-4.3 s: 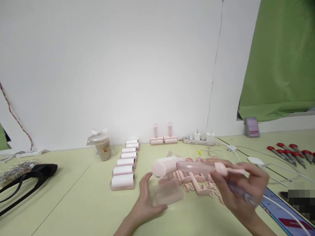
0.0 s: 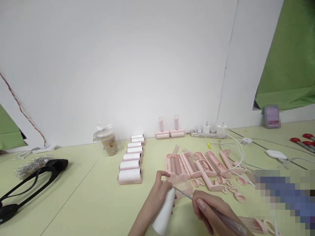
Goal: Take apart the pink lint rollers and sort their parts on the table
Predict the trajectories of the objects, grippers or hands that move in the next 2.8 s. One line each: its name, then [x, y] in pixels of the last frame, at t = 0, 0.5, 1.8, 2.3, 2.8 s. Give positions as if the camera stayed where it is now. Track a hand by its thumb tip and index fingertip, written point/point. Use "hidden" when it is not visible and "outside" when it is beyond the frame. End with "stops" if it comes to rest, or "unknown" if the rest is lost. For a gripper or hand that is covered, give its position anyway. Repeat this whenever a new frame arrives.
slim metal prying tool: [217, 214] [220, 184] [212, 153] [228, 176] [226, 180]
white lint roll: [164, 211] [160, 196] [182, 169] [182, 190] [175, 188]
translucent roller cover: [181, 187] [181, 187] [181, 187] [179, 193] [178, 197]
left hand: [171, 181]/[170, 178] [176, 170]/[167, 168] [186, 173]/[184, 155] [190, 196]/[188, 174] [171, 189]/[172, 181]
right hand: [195, 199]/[202, 220] [203, 171]/[203, 178] [206, 139]/[204, 136] [217, 157]/[215, 154] [214, 162]/[210, 157]

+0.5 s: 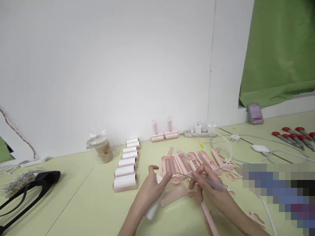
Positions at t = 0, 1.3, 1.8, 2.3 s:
slim metal prying tool: [209, 183] [201, 153] [216, 174] [214, 178]
white lint roll: [154, 200] [173, 171] [176, 192] [169, 191]
translucent roller cover: [173, 193] [173, 193] [172, 197] [171, 200]
left hand: [169, 173]/[161, 171] [178, 174]/[176, 157] [184, 197]/[182, 175] [165, 192]/[167, 184]
right hand: [193, 171]/[195, 178] [194, 140]/[193, 137] [205, 157]/[204, 153] [203, 162]/[199, 157]

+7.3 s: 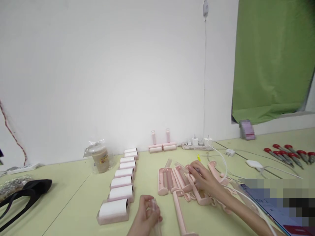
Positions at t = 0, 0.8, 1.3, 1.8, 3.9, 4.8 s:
slim metal prying tool: [198, 172] [186, 151] hidden hidden hidden [198, 230]
translucent pink roller handle: [156, 218] hidden hidden [170, 184] stops
pink lint roller frame: [169, 144] [169, 144] [169, 145] [176, 147] [159, 218] [178, 234]
white lint roll: [169, 147] [169, 147] [169, 148] [176, 151] [151, 228] outside
translucent roller cover: [169, 149] [169, 149] [168, 149] [175, 153] [169, 203] [172, 214]
translucent pink roller handle: [168, 136] [168, 136] [168, 138] [176, 138] [180, 226] hidden
left hand: [158, 207]/[153, 202] [180, 232]/[180, 208] unknown
right hand: [190, 167]/[193, 175] [178, 137]/[178, 139] [166, 133]/[167, 131] [174, 130]/[176, 127] [197, 213]/[185, 199] [189, 228]/[194, 234]

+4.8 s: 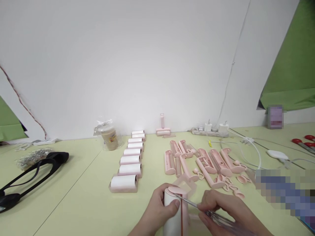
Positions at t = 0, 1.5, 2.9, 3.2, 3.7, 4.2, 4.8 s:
slim metal prying tool: [212, 215] [211, 207] [212, 185] [212, 183] [213, 164] [220, 160] [217, 159]
pink lint roller frame: [184, 210] [184, 199] [193, 180] [193, 179] [197, 161] [201, 168] [201, 168]
white lint roll: [173, 215] [173, 197] [181, 177] [183, 176] [162, 169] [153, 171] [163, 173]
left hand: [183, 201]/[180, 194] [185, 190]/[178, 174] [189, 158]/[182, 156] [190, 157]/[185, 155] [155, 151]/[163, 154] [149, 153]/[156, 152] [157, 159]/[160, 155]
right hand: [201, 212]/[207, 218] [200, 198]/[200, 208] [203, 171]/[203, 178] [202, 171]/[202, 178] [205, 155]/[205, 159] [209, 152]/[204, 146] [181, 175]/[182, 170]

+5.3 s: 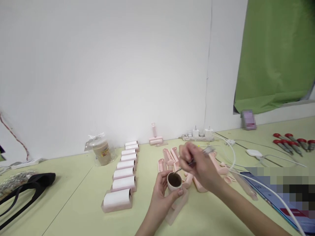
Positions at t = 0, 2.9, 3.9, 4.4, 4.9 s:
slim metal prying tool: [194, 161] [204, 176] [227, 182] [243, 186] [222, 158]
white lint roll: [175, 183] [144, 150] stops
pink lint roller frame: [156, 138] [163, 156] [164, 182] stops
white lint roll: [157, 142] [167, 161] [165, 191] stops
translucent roller cover: [157, 143] [167, 163] [165, 194] stops
left hand: [182, 189]/[173, 174] [160, 163]/[158, 154] unknown
right hand: [186, 146]/[188, 162] [202, 174]/[199, 173] unknown

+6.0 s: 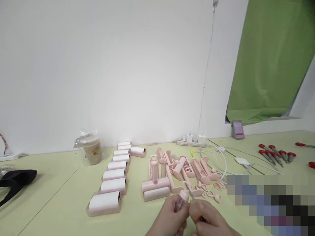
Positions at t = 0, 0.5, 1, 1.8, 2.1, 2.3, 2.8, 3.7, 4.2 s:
slim metal prying tool: hidden hidden [201, 163] [188, 171] [183, 166] [180, 163] [179, 182] [178, 226] [178, 216]
pink lint roller frame: [156, 184] [156, 184] [156, 184] [157, 185] [154, 186] [157, 166] [152, 213] [164, 227] [178, 220]
white lint roll: [157, 193] [157, 193] [157, 193] [159, 194] [155, 195] [154, 175] [140, 218] [152, 224] [163, 219]

